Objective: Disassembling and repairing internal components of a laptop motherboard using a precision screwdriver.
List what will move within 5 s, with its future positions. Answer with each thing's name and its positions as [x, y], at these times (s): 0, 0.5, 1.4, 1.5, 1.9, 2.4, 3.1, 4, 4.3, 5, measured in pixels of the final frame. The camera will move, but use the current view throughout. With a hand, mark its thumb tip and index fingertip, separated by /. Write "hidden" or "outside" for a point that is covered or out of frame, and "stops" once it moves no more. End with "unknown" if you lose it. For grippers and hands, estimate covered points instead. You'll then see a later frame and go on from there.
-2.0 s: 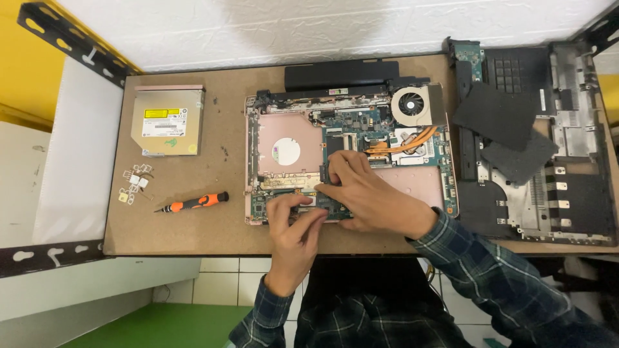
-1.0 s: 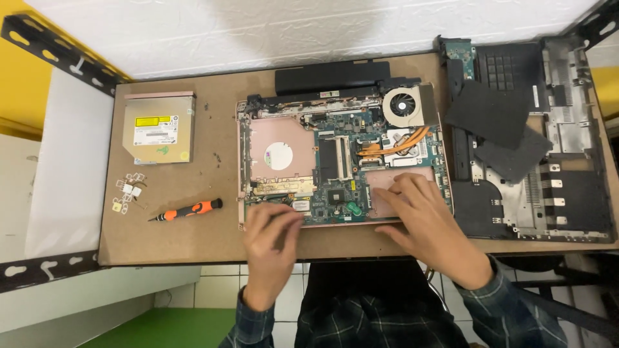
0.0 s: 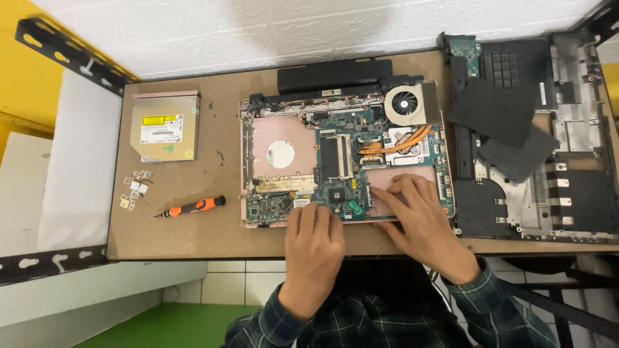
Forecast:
orange and black precision screwdriver: [193, 207] [193, 207] [193, 207] [193, 207] [193, 207] [193, 207] [157, 224] [302, 218] stops
left hand: [325, 216]/[332, 220] [330, 216]/[331, 216] [331, 220]/[330, 217] [331, 219]/[329, 217] [331, 221]/[328, 218] [211, 218]/[208, 194] [167, 225]/[163, 215] [306, 222]/[306, 213] stops
right hand: [377, 221]/[374, 189] [375, 222]/[374, 189] [372, 222]/[372, 192] [368, 227]/[366, 205] [350, 226]/[338, 215] [353, 227]/[336, 216] stops

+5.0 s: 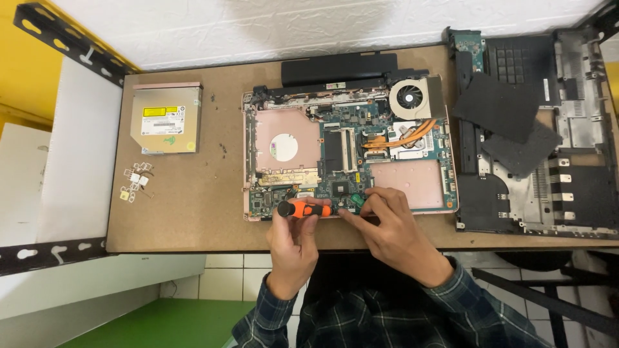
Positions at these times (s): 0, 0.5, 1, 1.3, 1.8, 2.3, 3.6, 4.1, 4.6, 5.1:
orange and black precision screwdriver: [309, 210] [310, 211] [314, 217] [312, 214] [310, 215] [312, 217] [329, 218] [336, 213] stops
left hand: [313, 216]/[312, 205] [314, 216]/[313, 205] [324, 221]/[327, 211] [332, 212]/[322, 200] [328, 214]/[321, 201] [327, 217]/[322, 208] [338, 220]/[338, 200] [338, 220]/[346, 194] [341, 222]/[348, 196] [347, 217]/[344, 201]
right hand: [360, 217]/[340, 208] [359, 217]/[339, 207] [359, 218]/[341, 207] [358, 222]/[344, 217] [359, 219]/[339, 208] [358, 218]/[339, 209] [330, 219]/[319, 190] [332, 224]/[325, 169] [336, 216]/[322, 164] [331, 217]/[322, 163]

